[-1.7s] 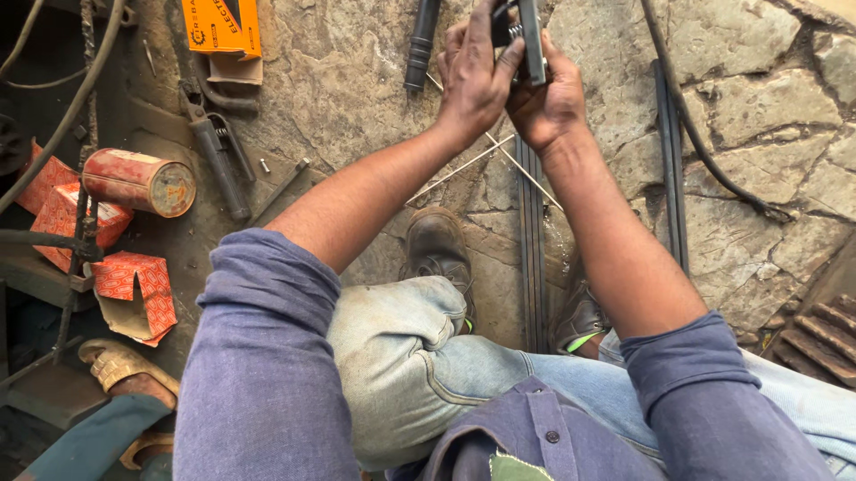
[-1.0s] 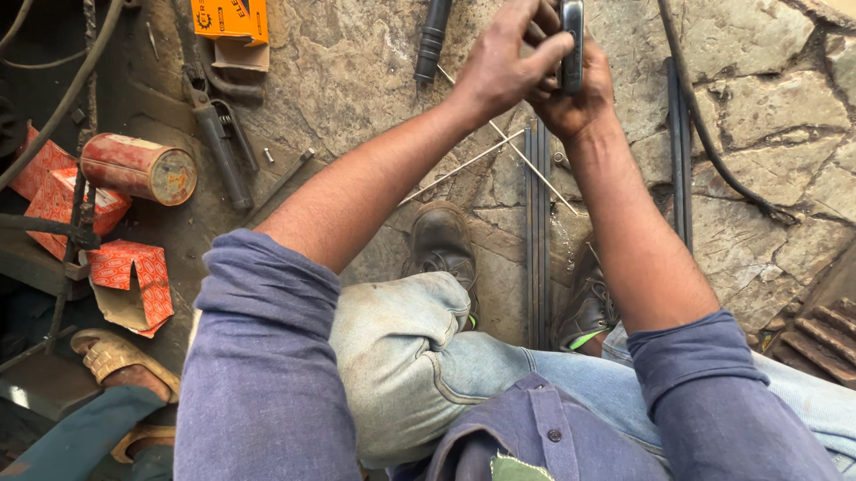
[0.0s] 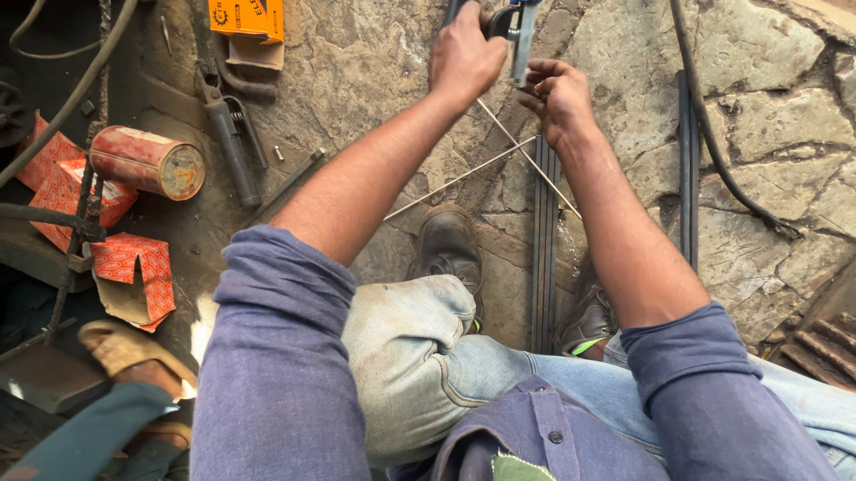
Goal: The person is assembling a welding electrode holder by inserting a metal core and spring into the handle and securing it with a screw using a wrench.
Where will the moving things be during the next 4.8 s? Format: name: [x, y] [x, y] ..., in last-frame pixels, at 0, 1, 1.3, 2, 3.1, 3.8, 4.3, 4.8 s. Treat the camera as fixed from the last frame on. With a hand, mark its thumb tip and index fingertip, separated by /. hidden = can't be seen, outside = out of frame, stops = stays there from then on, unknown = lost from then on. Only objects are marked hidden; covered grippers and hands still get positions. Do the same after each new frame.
blue-tipped electrode holder: [519, 32] [553, 22] outside outside outside outside [510, 5] [510, 13]
left hand: [483, 47]/[480, 29] [525, 76]/outside [534, 46]/outside [523, 27]/outside [532, 9]/outside [522, 22]/outside [513, 33]/outside [511, 41]/outside
right hand: [543, 86]/[532, 64] [558, 20]/[550, 20] outside [543, 14]/outside outside [547, 7]/outside [542, 20]/[546, 3] [534, 39]/[545, 12]

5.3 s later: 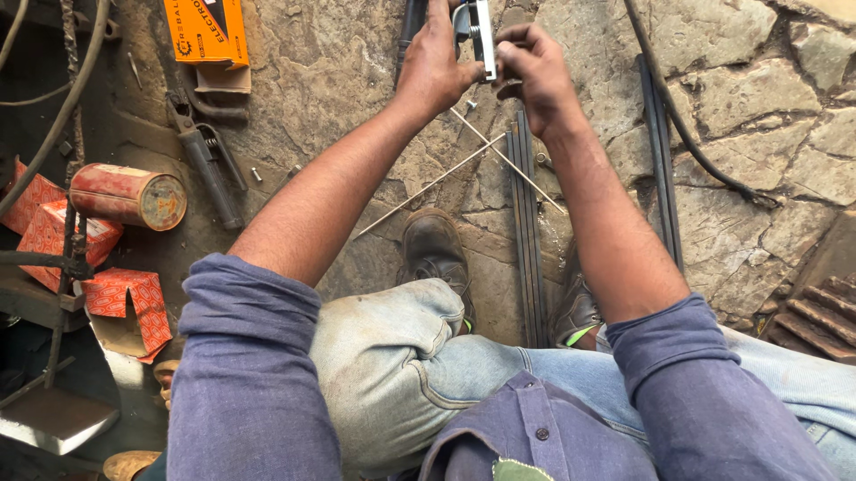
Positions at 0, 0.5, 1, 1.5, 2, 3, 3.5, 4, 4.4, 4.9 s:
blue-tipped electrode holder: [477, 32] [479, 30] [477, 24] [478, 25] [480, 38] [502, 11] [493, 16] [509, 16] [509, 20] [487, 35]
left hand: [477, 63]/outside [478, 62]/outside [479, 67]/[453, 3] [477, 68]/[452, 12] [463, 63]/[447, 38] unknown
right hand: [501, 52]/[501, 42] [497, 60]/[505, 41] [504, 71]/[511, 36] [503, 72]/[511, 47] [505, 57]/[487, 58] [515, 32]/[495, 16] [501, 27]/[487, 13] [523, 24]/[501, 10] [525, 25]/[502, 7] [500, 50]/[481, 41]

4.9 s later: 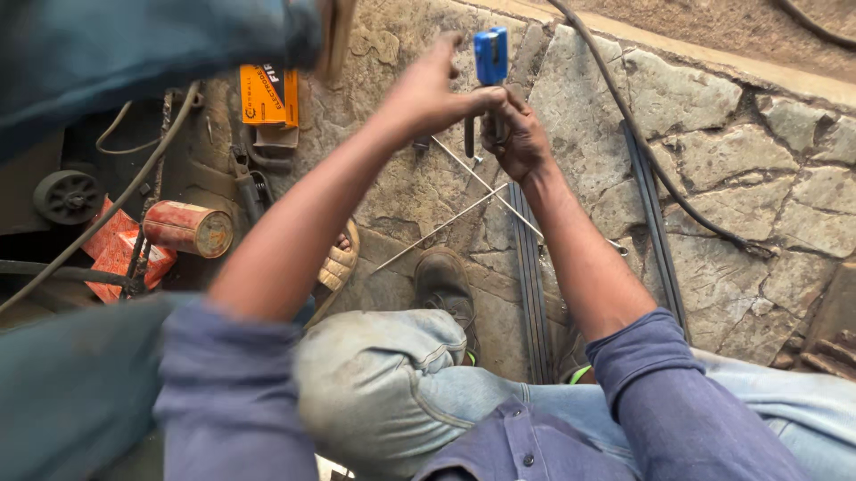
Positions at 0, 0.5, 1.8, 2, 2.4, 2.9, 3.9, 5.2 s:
blue-tipped electrode holder: [488, 83] [484, 95] [459, 103] [460, 99] [370, 178] [378, 199] hidden hidden
black welding cable: [647, 154] [647, 154] [647, 154] [647, 154] [647, 154] [702, 187] [646, 66] [609, 50]
left hand: [504, 100]/[460, 40] [493, 100]/[470, 70] [468, 68]/[445, 77] [486, 73]/[467, 82] [394, 182]/[379, 167] [404, 186]/[392, 168] [622, 66]/[631, 84] [620, 60]/[613, 57]
right hand: [501, 96]/[487, 91] [520, 99]/[494, 107] [677, 16]/[663, 14] [774, 80]/[761, 68] [760, 266]/[779, 249] [729, 264]/[728, 264] [817, 12]/[773, 9] [667, 69]/[662, 67]

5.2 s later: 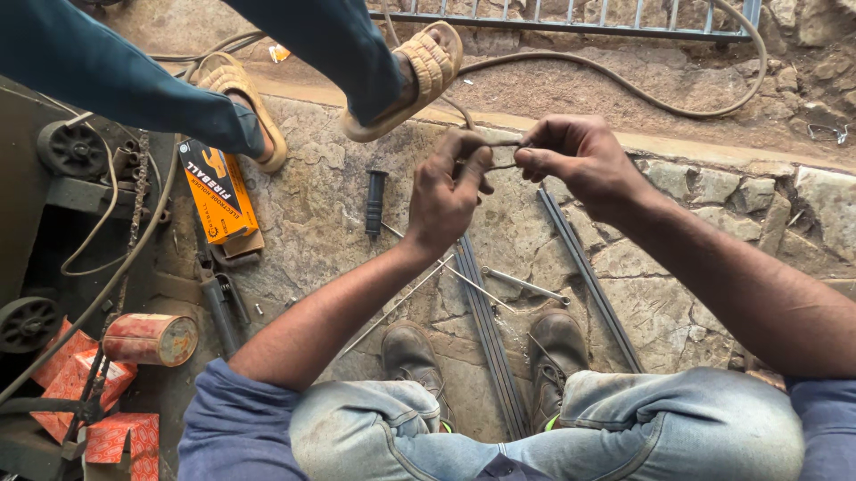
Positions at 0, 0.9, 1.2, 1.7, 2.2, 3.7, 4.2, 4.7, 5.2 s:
black welding cable: [481, 147] [489, 157] [478, 161] [475, 167] [491, 165] [490, 150] [492, 158] [487, 161] [488, 166]
left hand: [489, 152]/[488, 152] [506, 164]/[507, 170] [507, 190]/[494, 182] [490, 179]/[491, 183] [500, 172]/[507, 166] [499, 155]/[509, 150] [492, 144]/[507, 143] [485, 146]/[500, 152] [488, 147]/[493, 145]
right hand: [524, 155]/[522, 155] [523, 173]/[509, 156] [522, 181]/[535, 184] [530, 194]/[518, 180] [525, 154]/[521, 146] [530, 125]/[519, 140] [557, 126]/[531, 139] [545, 131]/[520, 144] [522, 154]/[513, 152]

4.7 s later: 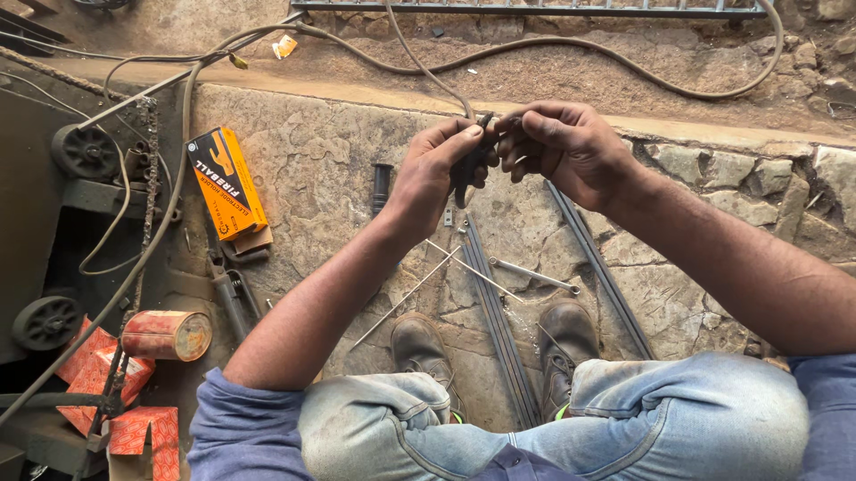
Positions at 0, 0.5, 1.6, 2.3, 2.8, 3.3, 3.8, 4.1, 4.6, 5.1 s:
black welding cable: [476, 147] [478, 152] [500, 153] [511, 147] [522, 170] [503, 187] [507, 187] [505, 192] [501, 193] [508, 210]
left hand: [474, 131]/[490, 137] [477, 132]/[483, 130] [501, 168]/[476, 167] [505, 167]/[490, 170] [509, 193]/[511, 192] [504, 142]/[495, 150] [498, 161]/[491, 171] [501, 168]/[497, 179] [500, 166]/[493, 176] [519, 174]/[508, 178]
right hand: [535, 113]/[510, 127] [513, 138]/[503, 136] [514, 155]/[515, 144] [525, 162]/[522, 125] [521, 189]/[529, 192] [509, 184]/[509, 187] [502, 202]/[502, 214] [500, 209]/[501, 224] [503, 205]/[516, 229] [508, 228]/[521, 237]

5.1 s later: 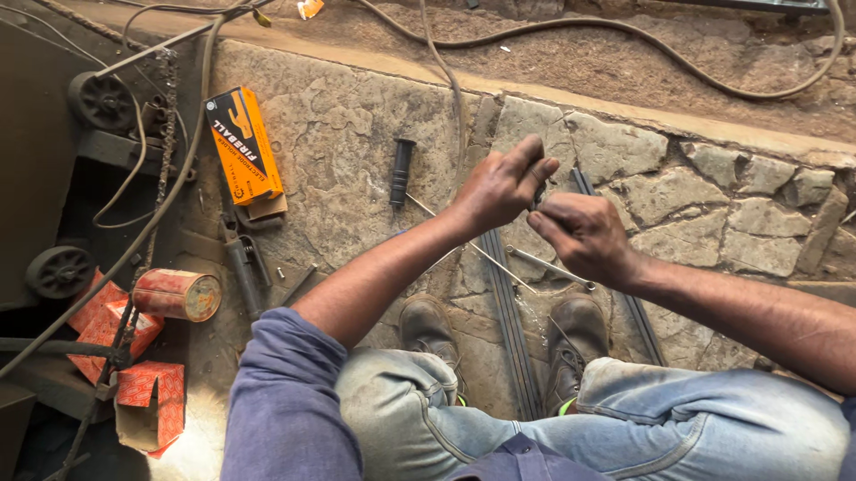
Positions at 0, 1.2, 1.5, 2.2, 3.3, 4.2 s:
black welding cable: [536, 198] [527, 190] [536, 172] [541, 163] [520, 182] [559, 185]
left hand: [554, 161]/[540, 164] [547, 164]/[529, 169] [556, 146]/[538, 151] [543, 123]/[535, 118] [526, 144]/[535, 119] [545, 202]/[553, 186]
right hand: [534, 217]/[546, 227] [527, 198]/[544, 210] [532, 185]/[545, 201] [540, 204]/[545, 216] [541, 207]/[530, 179] [585, 178]/[580, 189]

